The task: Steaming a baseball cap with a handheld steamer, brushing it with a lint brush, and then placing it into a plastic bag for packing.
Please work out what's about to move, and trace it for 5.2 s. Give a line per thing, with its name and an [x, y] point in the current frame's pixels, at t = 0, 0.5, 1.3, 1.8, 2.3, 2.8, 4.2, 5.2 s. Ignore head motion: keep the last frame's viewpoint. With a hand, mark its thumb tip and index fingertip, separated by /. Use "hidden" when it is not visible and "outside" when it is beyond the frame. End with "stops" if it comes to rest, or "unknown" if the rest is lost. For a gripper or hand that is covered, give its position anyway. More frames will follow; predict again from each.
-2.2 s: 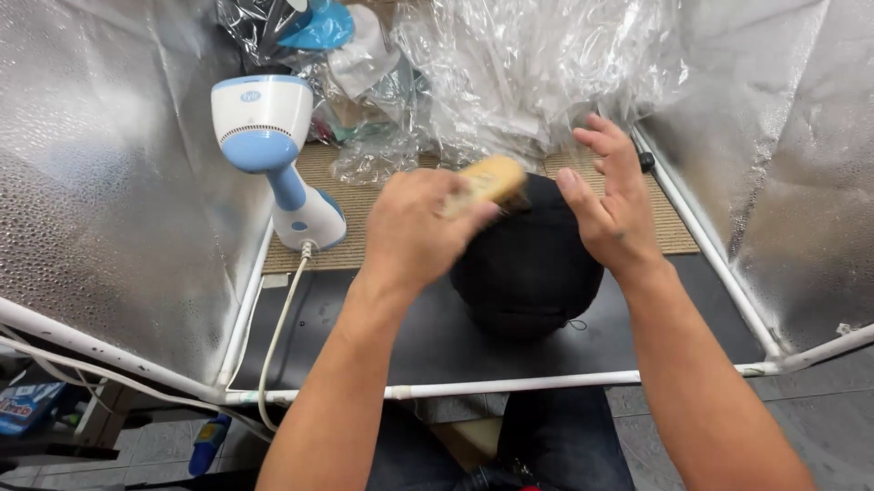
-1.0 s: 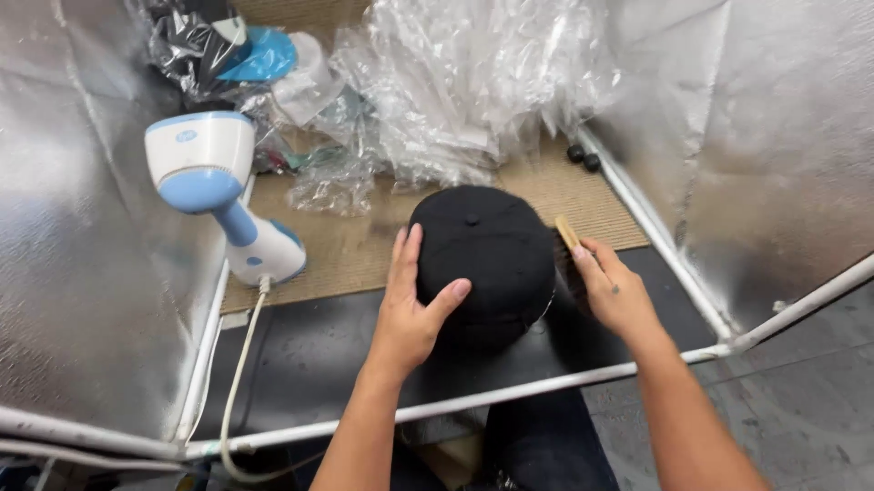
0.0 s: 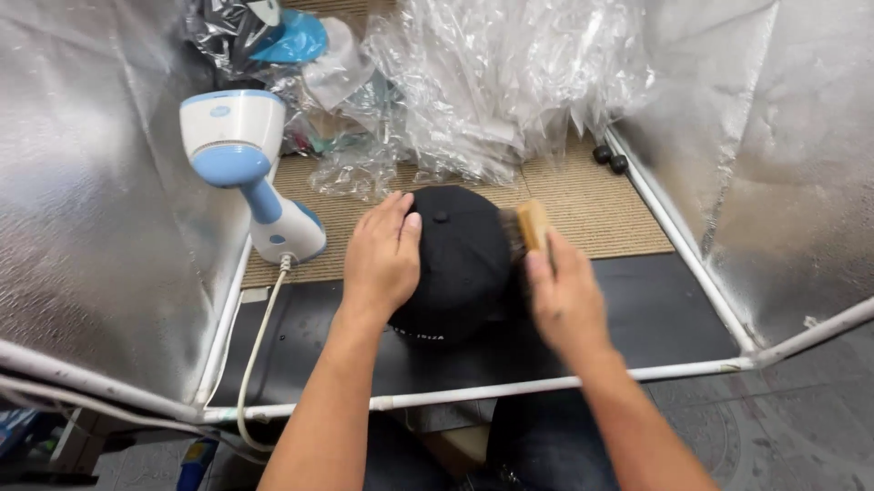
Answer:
black cap with pink logo: [457, 262] [451, 258] [451, 258] [450, 268] [453, 282] [465, 271] [454, 288] [453, 281]
wooden lint brush: [530, 245] [476, 237] [542, 183] [510, 200] [457, 237] [548, 238] [469, 253] [603, 254]
left hand: [421, 211]/[416, 192] [403, 218]/[409, 197] [383, 217]/[388, 197] [401, 283]/[358, 252] [420, 217]/[412, 194] [404, 218]/[408, 192] [414, 242]/[401, 206] [416, 245]/[379, 218]
right hand: [534, 258]/[548, 232] [494, 283]/[500, 264] [562, 186]/[566, 168] [538, 185]/[530, 177] [506, 256]/[514, 220] [552, 257]/[564, 235] [503, 277]/[509, 240] [617, 236]/[619, 247]

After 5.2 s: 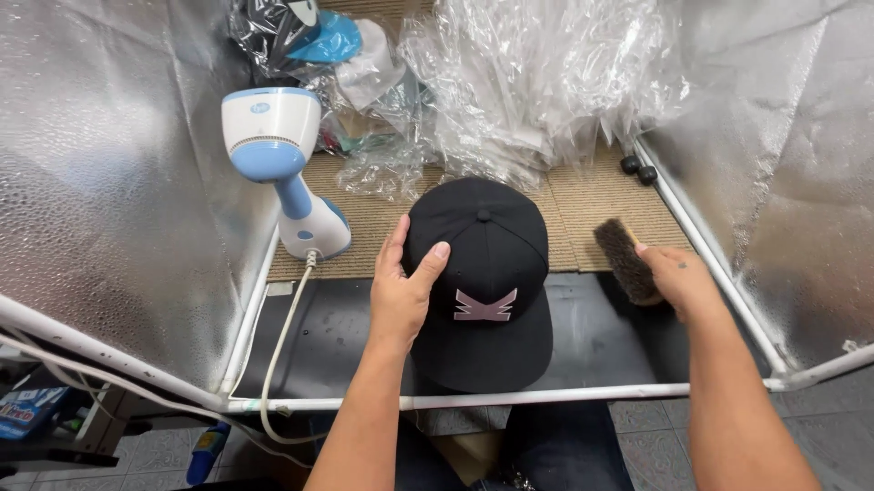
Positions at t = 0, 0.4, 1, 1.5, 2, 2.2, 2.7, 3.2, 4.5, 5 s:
black cap with pink logo: [479, 280] [479, 274] [482, 272] [483, 267] [491, 266] [487, 265] [474, 205] [481, 207] [495, 331] [496, 342]
wooden lint brush: [627, 261] [630, 238] stops
left hand: [442, 243]/[404, 215] [446, 236]/[389, 221] [436, 200]/[400, 201] [439, 203]/[406, 183] [429, 219]/[396, 219] [426, 210]/[401, 211] [432, 154]/[408, 174] [443, 160]/[428, 170] [484, 259]/[476, 255] [460, 254]/[457, 257]
right hand: [639, 245]/[640, 255] [537, 233]/[552, 224] [521, 193]/[522, 199] [511, 198]/[519, 173] [510, 195]/[523, 199] [521, 188]/[529, 194] [492, 158]/[518, 144] [491, 148]/[510, 147] [517, 296]/[493, 264] [555, 305]/[527, 284]

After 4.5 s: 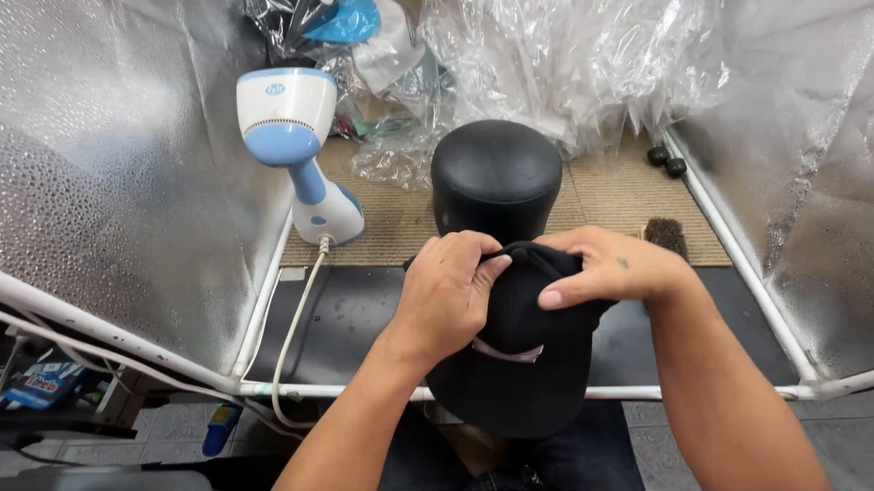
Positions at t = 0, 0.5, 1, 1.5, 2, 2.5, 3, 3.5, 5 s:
black cap with pink logo: [513, 334] [514, 345] [534, 322] [548, 337] [512, 346] [510, 342] [507, 334] [515, 312] outside
left hand: [506, 260]/[497, 255] [480, 253]/[477, 256] [437, 266]/[429, 246] [460, 282]/[449, 265] [486, 258]/[480, 264] [470, 257]/[471, 245] [459, 245]/[457, 236] [407, 297]/[398, 267] outside
right hand: [538, 299]/[514, 264] [577, 309]/[547, 285] [612, 278]/[598, 281] [637, 274]/[606, 261] [648, 253]/[599, 222] [547, 288]/[535, 295] [559, 271]/[554, 266] [583, 280]/[543, 254] outside

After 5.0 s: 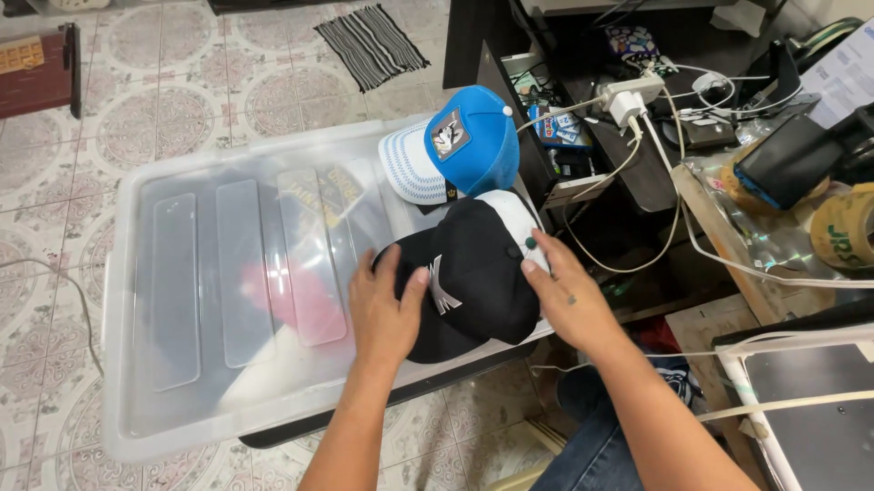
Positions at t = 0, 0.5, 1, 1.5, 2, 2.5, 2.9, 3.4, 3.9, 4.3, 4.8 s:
black cap with pink logo: [462, 282] [481, 285] hidden hidden hidden hidden hidden hidden hidden hidden hidden
left hand: [421, 270]/[391, 250] [432, 289]/[423, 267] unknown
right hand: [528, 260]/[535, 229] [544, 304]/[564, 264] outside outside outside unknown

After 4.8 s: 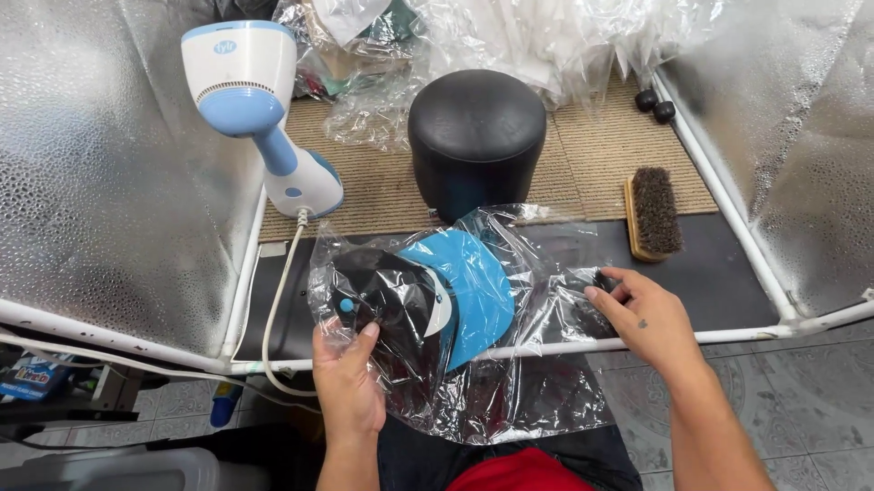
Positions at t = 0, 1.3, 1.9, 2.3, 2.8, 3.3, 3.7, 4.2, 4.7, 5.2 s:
black cap with blue brim and eye logo: [421, 307] [419, 311] [442, 318] [462, 310] [698, 255] [686, 172] [624, 107] [478, 82] stops
clear plastic bag: [467, 325] [481, 317] [501, 324] [513, 320] [455, 318] [426, 342] [484, 334] [453, 335] [530, 347] [575, 357]
left hand: [374, 325]/[350, 306] [343, 310]/[326, 295] [364, 319]/[352, 296] [353, 318]/[347, 296] [279, 324]/[265, 320] [247, 387]/[237, 385] [336, 355]/[329, 352] [341, 368]/[334, 371] [360, 391]/[352, 395] [374, 431]/[353, 455]
right hand: [590, 288]/[601, 274] [653, 271]/[662, 272] [569, 323]/[547, 274] [546, 302]/[545, 275] [769, 239]/[776, 222] [770, 196]/[785, 187] [672, 176]/[677, 135] [553, 107]/[552, 108] [760, 437]/[744, 441] [638, 420]/[622, 410]

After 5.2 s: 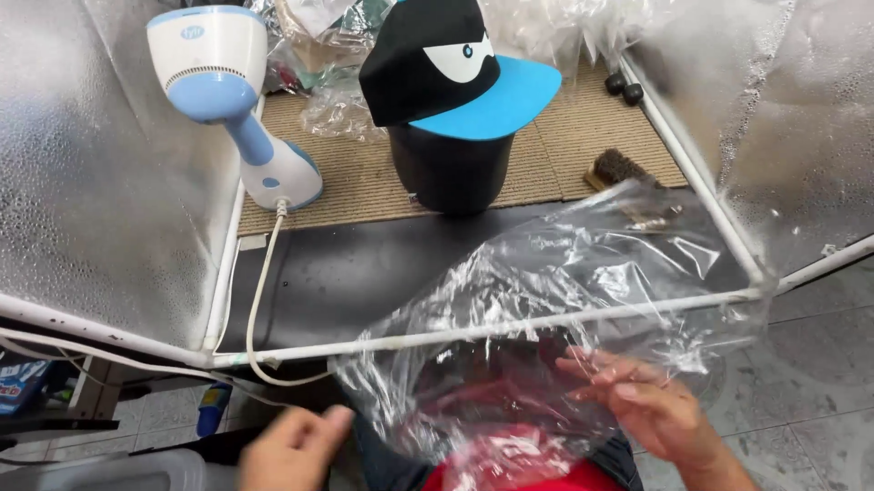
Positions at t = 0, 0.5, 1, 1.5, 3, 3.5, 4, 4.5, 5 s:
clear plastic bag: [553, 334] [581, 363] [559, 312] [545, 374] [598, 272] [757, 72] outside outside outside
left hand: [359, 418]/[338, 442] [452, 321]/[458, 290] [405, 369]/[398, 326] [374, 371]/[366, 366] [401, 186]/[396, 176] outside outside outside outside
right hand: [614, 391]/[599, 381] [663, 390]/[622, 394] [725, 303]/[774, 228] [745, 311]/[777, 243] [736, 292]/[660, 196] outside/[845, 147] unknown

